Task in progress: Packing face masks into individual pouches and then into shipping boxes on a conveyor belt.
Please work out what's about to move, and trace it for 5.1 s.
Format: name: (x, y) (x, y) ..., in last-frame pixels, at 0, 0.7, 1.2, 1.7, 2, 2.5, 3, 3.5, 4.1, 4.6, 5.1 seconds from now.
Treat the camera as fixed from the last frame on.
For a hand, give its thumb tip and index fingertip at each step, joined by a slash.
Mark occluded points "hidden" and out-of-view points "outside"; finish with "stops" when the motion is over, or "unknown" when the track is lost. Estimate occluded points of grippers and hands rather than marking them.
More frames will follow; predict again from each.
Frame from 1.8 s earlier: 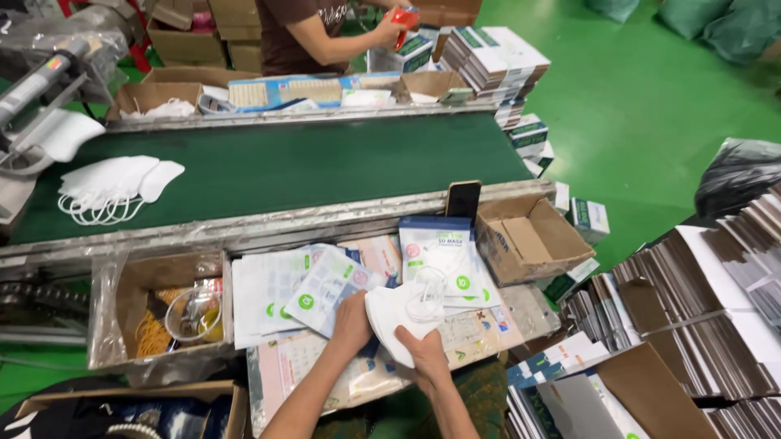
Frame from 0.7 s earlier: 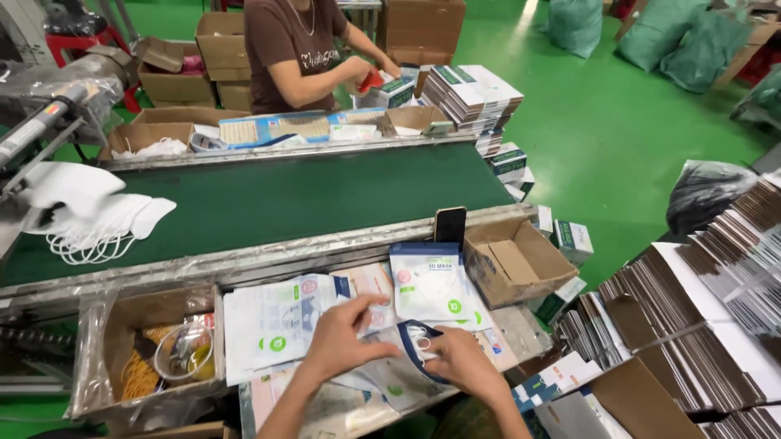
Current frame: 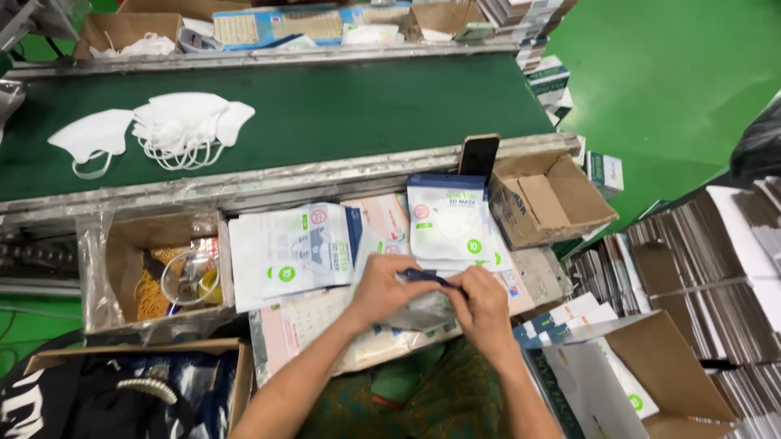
white and blue mask pouch: (417, 302) (441, 202) (441, 210) (449, 210) (449, 210) (446, 220) (457, 258) (475, 274) (653, 379) stops
stack of filled mask pouches: (449, 224) (449, 224) (449, 224) (449, 224) (449, 224) (444, 236) (457, 245) (475, 260) (648, 380) stops
white and blue mask pouch: hidden (385, 274) (394, 301) (316, 244) (305, 241) stops
left hand: (433, 287)/(429, 280) (312, 124)/(258, 68) (391, 255)/(381, 225) (370, 279)/(350, 237) (355, 258)/(336, 224) (426, 211)/(394, 199) (444, 271)/(423, 225) (460, 294)/(441, 244) (586, 423)/(572, 339) (485, 320)/(493, 302) (443, 296)/(449, 276)
right hand: (446, 287)/(451, 283) (452, 215)/(458, 186) (449, 225)/(444, 205) (469, 251)/(471, 237) (508, 253)/(510, 240) (481, 223)/(502, 225) (471, 280)/(492, 241) (473, 289)/(497, 259) (638, 389)/(657, 369) (597, 250)/(599, 245) (511, 213)/(515, 205)

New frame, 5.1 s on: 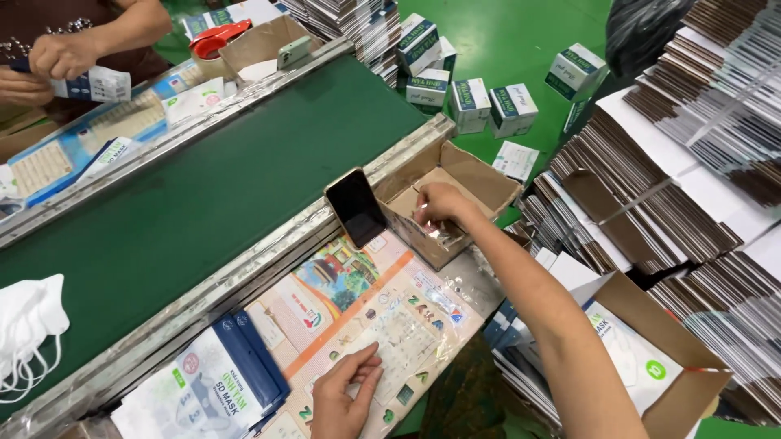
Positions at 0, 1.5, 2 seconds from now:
small silver foil packet: (426, 222) (422, 430) outside
left hand: (377, 373)/(374, 346) outside/(403, 425) outside/(406, 438)
right hand: (422, 221)/(422, 210) (446, 411)/(440, 387) (447, 420)/(444, 407)

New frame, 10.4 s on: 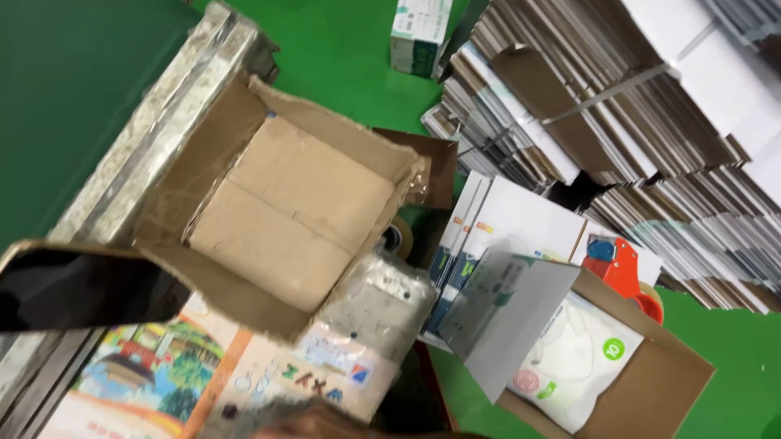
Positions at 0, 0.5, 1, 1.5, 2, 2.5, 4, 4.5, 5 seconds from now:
white and blue mask pouch: outside outside outside outside outside outside outside outside (574, 316)
right hand: outside/(264, 421) outside outside outside outside outside outside outside (578, 317)/(594, 287)

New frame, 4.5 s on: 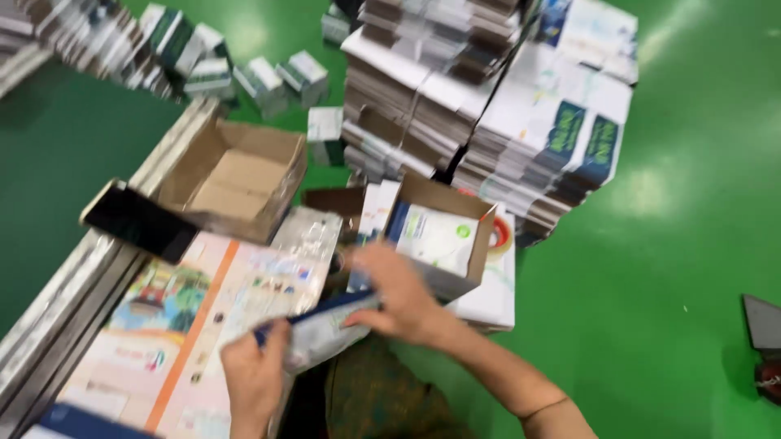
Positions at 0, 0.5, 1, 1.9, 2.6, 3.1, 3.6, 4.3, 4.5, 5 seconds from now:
white and blue mask pouch: (320, 329) (446, 218) (438, 226) (419, 247) stops
stack of white face masks: outside outside outside (314, 332) (217, 385) (251, 392) (258, 395) (221, 350) (218, 375) (186, 405)
left hand: (286, 321)/(291, 321) (186, 298)/(146, 277) outside (169, 389)/(160, 371) unknown
right hand: (349, 323)/(346, 280) (448, 225)/(449, 206) (431, 203)/(415, 186) (243, 330)/(229, 303) (243, 360)/(227, 299) (253, 383)/(232, 363) (243, 386)/(208, 349) (246, 368)/(238, 332) (238, 386)/(228, 355) (223, 379)/(196, 367)

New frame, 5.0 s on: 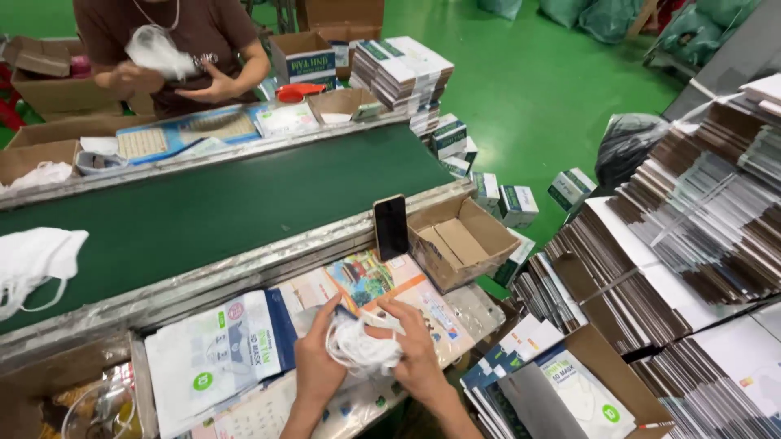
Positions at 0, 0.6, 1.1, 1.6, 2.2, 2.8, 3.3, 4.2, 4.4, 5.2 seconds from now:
white and blue mask pouch: (348, 384) (377, 365) (388, 376) (396, 369) (360, 335) (374, 294) stops
stack of white face masks: (37, 262) (37, 262) (37, 262) (37, 262) (37, 262) (87, 231) (241, 259) (324, 337) (308, 374) (331, 384)
left hand: (357, 342)/(342, 297) (383, 363)/(380, 343) (393, 360)/(389, 356) (399, 360)/(394, 356) (339, 299)/(347, 307) (176, 234)/(103, 207) (235, 287)/(225, 281) (353, 362)/(345, 344) (342, 379)/(332, 349) (359, 402)/(348, 349)
right hand: (379, 351)/(375, 328) (401, 365)/(394, 353) (400, 360)/(409, 350) (404, 367)/(414, 357) (407, 338)/(417, 292) (404, 303)/(415, 274) (381, 317)/(399, 270) (365, 344)/(382, 315) (369, 371)/(405, 306) (350, 376)/(354, 336)

